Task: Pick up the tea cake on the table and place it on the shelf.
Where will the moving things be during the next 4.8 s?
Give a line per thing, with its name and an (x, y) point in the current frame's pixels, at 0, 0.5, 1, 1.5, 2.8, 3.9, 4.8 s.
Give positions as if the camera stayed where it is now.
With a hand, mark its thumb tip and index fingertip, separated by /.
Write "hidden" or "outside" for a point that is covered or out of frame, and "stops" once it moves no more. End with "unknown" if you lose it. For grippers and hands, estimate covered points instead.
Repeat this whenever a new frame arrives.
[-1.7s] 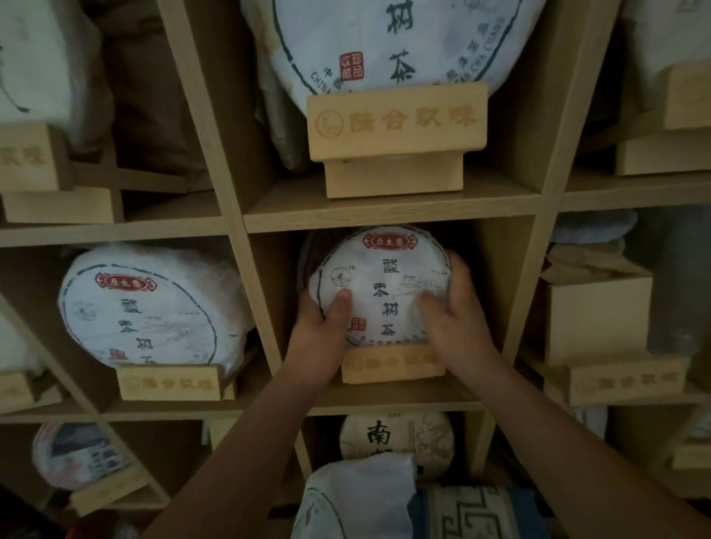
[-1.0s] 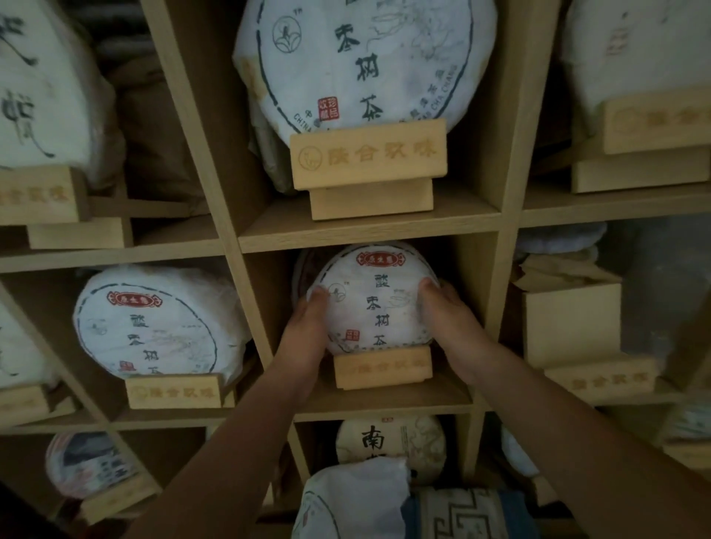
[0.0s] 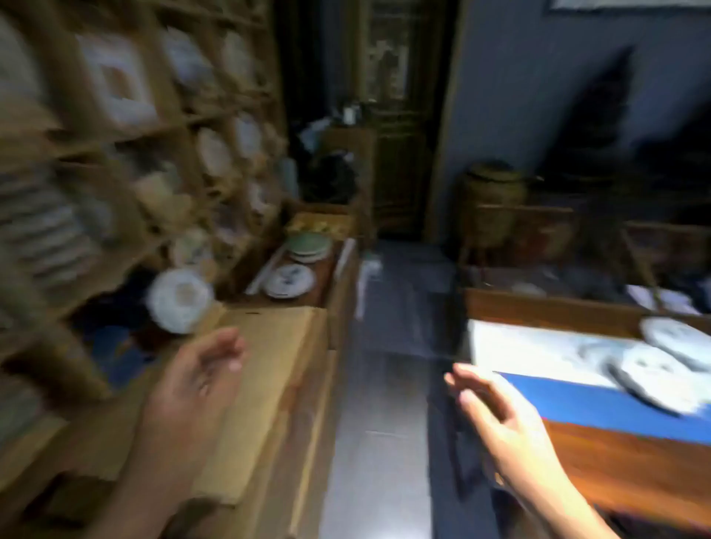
cream tea cake with black calligraphy: (660, 378) (660, 378) (660, 378) (660, 378) outside outside hidden
left hand: (245, 348)/(246, 328) (652, 376)/(665, 372) (658, 366)/(653, 362) (647, 377)/(628, 378) outside outside unknown
right hand: (456, 398)/(445, 372) outside outside (684, 367)/(678, 365) outside outside unknown

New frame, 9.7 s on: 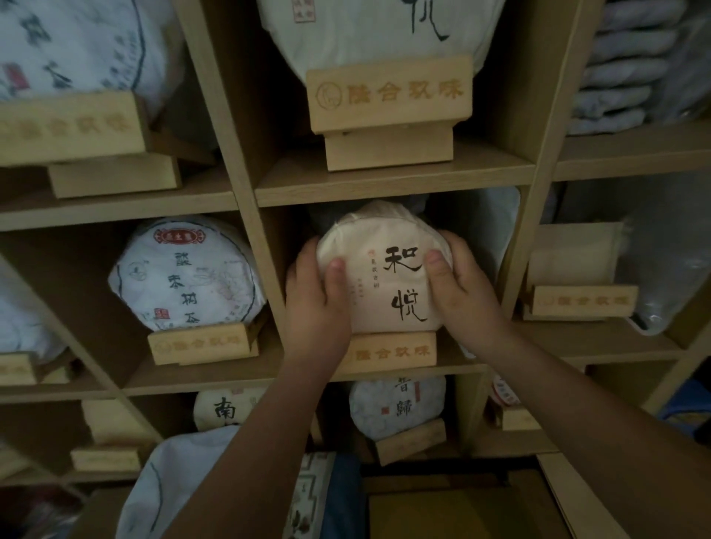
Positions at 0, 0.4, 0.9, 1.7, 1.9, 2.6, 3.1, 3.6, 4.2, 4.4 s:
cream tea cake with black calligraphy: (383, 271) (378, 274) (389, 296) stops
left hand: (335, 254)/(319, 230) (323, 274)/(305, 233) (386, 427)/(388, 409) unknown
right hand: (427, 249)/(423, 231) (431, 258)/(450, 215) (614, 492)/(589, 467) unknown

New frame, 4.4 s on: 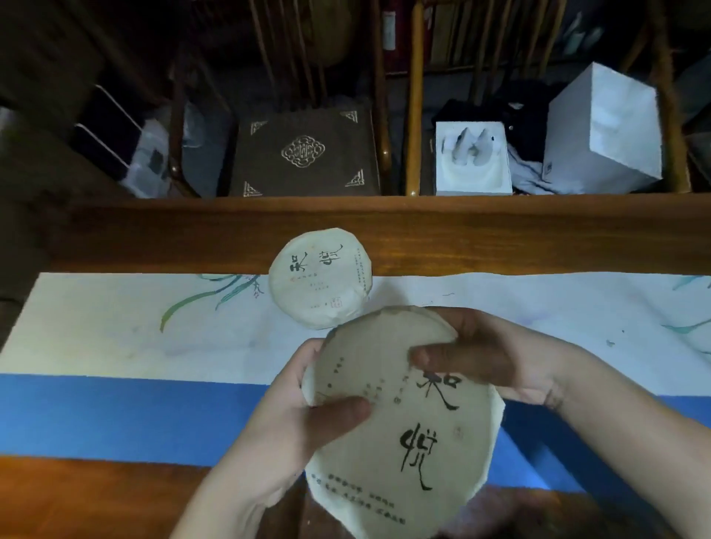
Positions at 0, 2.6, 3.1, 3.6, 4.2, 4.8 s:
off-white tea cake with black calligraphy: (402, 422) hidden hidden outside hidden hidden

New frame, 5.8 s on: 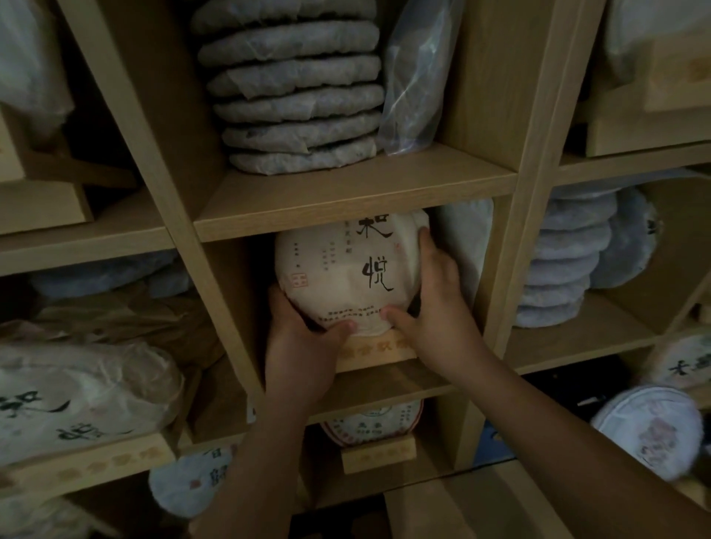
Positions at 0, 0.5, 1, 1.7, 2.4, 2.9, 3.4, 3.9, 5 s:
off-white tea cake with black calligraphy: (350, 272) (348, 276) (350, 273) (355, 280) (355, 278) (366, 282) hidden hidden hidden
left hand: (357, 319)/(282, 271) (345, 314)/(270, 263) (338, 308)/(293, 276) (295, 262)/(299, 259) (332, 267)/(286, 239) (309, 282)/(256, 232) unknown
right hand: (380, 309)/(424, 225) (385, 314)/(421, 239) (385, 280)/(419, 219) (403, 256)/(401, 228) (393, 246)/(396, 208) (443, 270)/(449, 211) unknown

